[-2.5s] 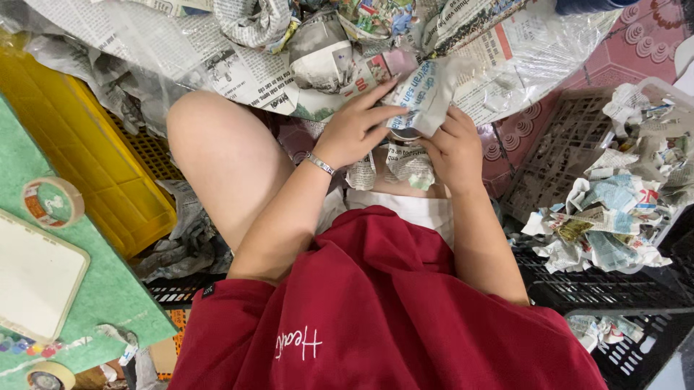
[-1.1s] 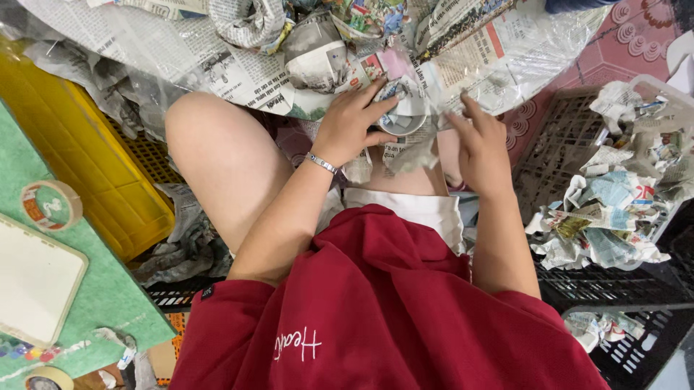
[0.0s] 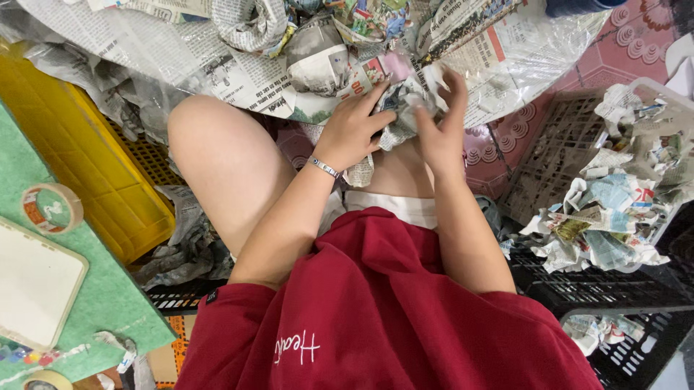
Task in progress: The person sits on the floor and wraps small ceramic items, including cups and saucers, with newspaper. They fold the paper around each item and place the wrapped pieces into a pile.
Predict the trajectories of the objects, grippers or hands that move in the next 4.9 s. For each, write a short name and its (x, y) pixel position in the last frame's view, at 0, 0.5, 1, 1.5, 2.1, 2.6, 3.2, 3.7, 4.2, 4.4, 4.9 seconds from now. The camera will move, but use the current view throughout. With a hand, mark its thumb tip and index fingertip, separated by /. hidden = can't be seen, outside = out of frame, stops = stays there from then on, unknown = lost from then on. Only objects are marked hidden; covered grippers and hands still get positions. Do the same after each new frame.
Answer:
grey printed newspaper wrapping: (412, 108) (397, 99) (391, 107) (391, 112) (382, 144) (386, 160) (378, 158) (383, 164) (394, 156) (430, 145) (402, 168)
left hand: (377, 140)/(388, 118) (378, 129)/(383, 110) (365, 131)/(381, 119) (372, 136)/(378, 125) (365, 148)/(372, 139) (365, 159)/(374, 156) (371, 148)/(386, 141) (374, 163)/(387, 157) (347, 122)/(380, 115) (345, 126)/(353, 97) (397, 180)/(404, 130)
right hand: (416, 105)/(452, 71) (412, 118)/(425, 98) (412, 118)/(416, 89) (418, 126)/(413, 114) (415, 113)/(408, 115) (414, 129)/(408, 141) (405, 144)/(403, 132) (390, 180)/(406, 171) (432, 151)/(422, 153) (464, 137)/(450, 126) (419, 148)/(406, 146)

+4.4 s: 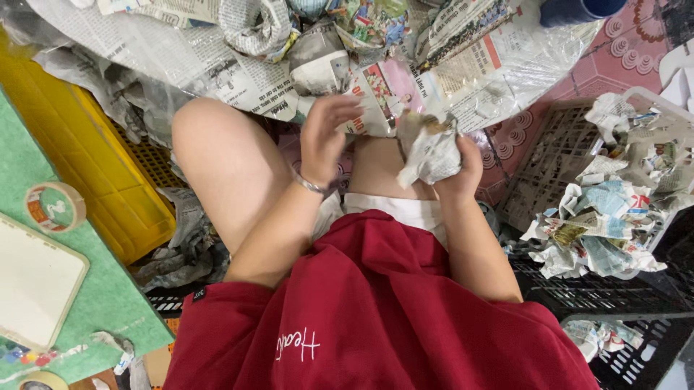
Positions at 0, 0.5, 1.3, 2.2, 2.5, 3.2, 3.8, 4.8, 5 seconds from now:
grey printed newspaper wrapping: (429, 148) (402, 170) (384, 161) (391, 170) (372, 154) (361, 142) (364, 148) (360, 137) (358, 135)
left hand: (346, 128)/(354, 101) (397, 182)/(404, 132) (384, 158)/(378, 127) (394, 144)/(402, 121) (379, 142)/(393, 126) (346, 116)/(363, 94) (346, 120)/(365, 99) (345, 120)/(362, 107) (341, 119)/(357, 101)
right hand: (463, 140)/(449, 129) (418, 151)/(406, 149) (413, 124)/(394, 129) (405, 163)/(389, 151) (362, 177)/(370, 165) (354, 157)/(358, 119) (363, 153)/(368, 125) (348, 151)/(361, 114) (350, 152)/(361, 118)

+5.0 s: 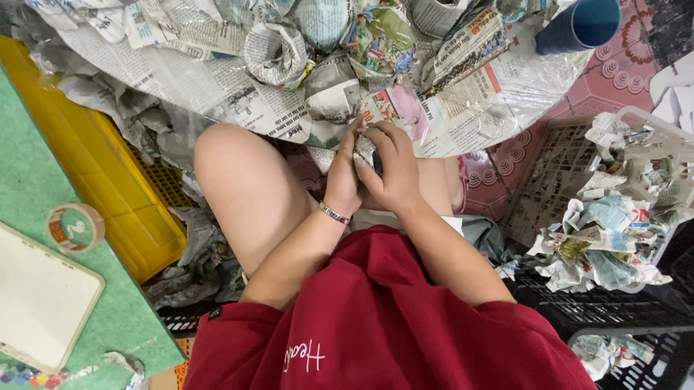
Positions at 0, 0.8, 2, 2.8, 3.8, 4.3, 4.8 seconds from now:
grey printed newspaper wrapping: (365, 148) (406, 172) (531, 77) (519, 62) (509, 75) (498, 66) (487, 56)
left hand: (349, 134)/(364, 117) (414, 201)/(419, 139) (402, 151)/(390, 108) (395, 143)/(398, 119) (295, 90)/(304, 83) outside outside
right hand: (359, 164)/(369, 133) (426, 141)/(404, 133) (532, 58)/(550, 46) (592, 71)/(577, 65) (484, 97)/(503, 79) (428, 59)/(441, 36) outside

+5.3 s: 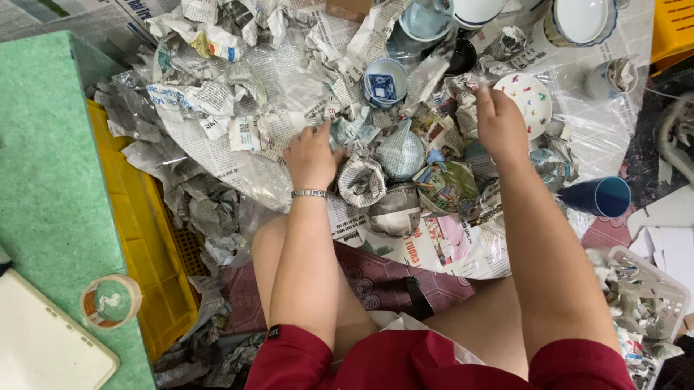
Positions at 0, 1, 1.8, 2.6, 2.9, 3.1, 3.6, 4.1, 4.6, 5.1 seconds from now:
beige newspaper scrap: (429, 74) (373, 65) stops
pale blue and white newspaper scrap: (349, 130) (340, 117) (427, 72) (438, 72) stops
newspaper scrap with dark photo: hidden hidden (339, 113) (339, 113) (342, 121) (334, 115) (351, 87) (380, 100) (390, 99) (378, 149)
left hand: (341, 146)/(325, 113) (350, 126)/(301, 98) (351, 119)/(334, 84) (348, 135)/(323, 102) (363, 143)/(344, 133) (360, 136)/(349, 129) (353, 114)/(346, 92) (364, 116)/(356, 108) (378, 133)/(374, 118) (366, 131)/(366, 122)
right hand: (480, 92)/(479, 96) (453, 118)/(475, 84) (427, 107)/(427, 103) (458, 96)/(506, 63) (426, 115)/(443, 80) (411, 131)/(417, 100) (398, 135)/(406, 100) (404, 119)/(408, 119) (412, 107)/(419, 98) (388, 187)/(403, 168)

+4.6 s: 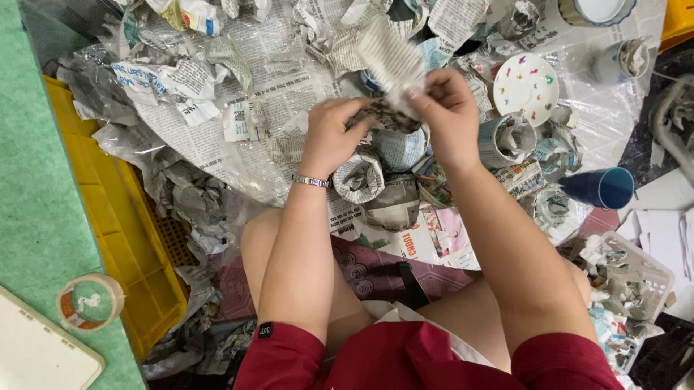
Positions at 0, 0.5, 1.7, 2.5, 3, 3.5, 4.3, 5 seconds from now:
newspaper scrap with dark photo: (390, 85) (377, 141) (394, 77) (394, 79) (394, 79) (394, 79) hidden hidden
cream ceramic mug: hidden hidden hidden outside outside (530, 42) (500, 247) (493, 237)
left hand: (375, 121)/(371, 103) (362, 120)/(363, 109) (358, 91)/(356, 74) (371, 81)/(369, 70) (371, 79)/(369, 71) (363, 82)/(363, 72) (452, 251)/(452, 247) (474, 330)/(473, 316)
right hand: (414, 94)/(422, 84) (387, 182)/(404, 162) (425, 86)/(423, 57) outside outside unknown

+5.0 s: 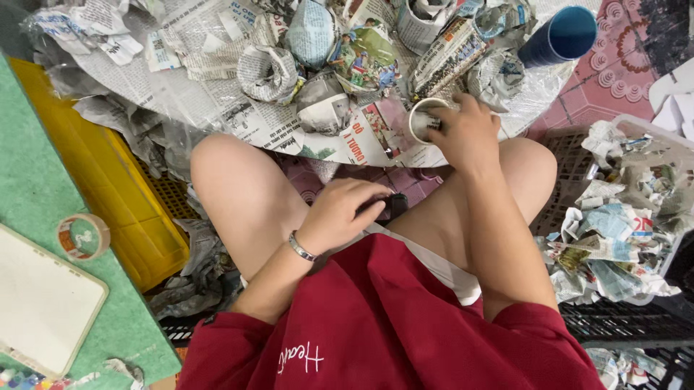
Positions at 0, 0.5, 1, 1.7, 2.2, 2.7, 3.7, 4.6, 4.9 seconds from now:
cream ceramic mug: (429, 120) (447, 117) stops
green and yellow newspaper piece: (430, 122) (457, 105) (368, 177) (375, 168) (358, 177) (359, 182) (351, 165) (376, 167) (371, 153)
left hand: (382, 205)/(385, 193) (369, 196)/(374, 186) (358, 184)/(360, 160) (356, 171)/(355, 166) (332, 158)/(337, 158) (348, 165)/(346, 154) (333, 159)/(336, 139) (359, 180)/(351, 155) (337, 161)/(332, 174)
right hand: (429, 133)/(433, 111) (454, 113)/(465, 102) (379, 173)/(376, 161) (379, 170)/(378, 155) (371, 195)/(366, 170) (376, 185)/(367, 183) (400, 153)/(399, 151) (416, 150)/(411, 152) (415, 147)/(415, 148)

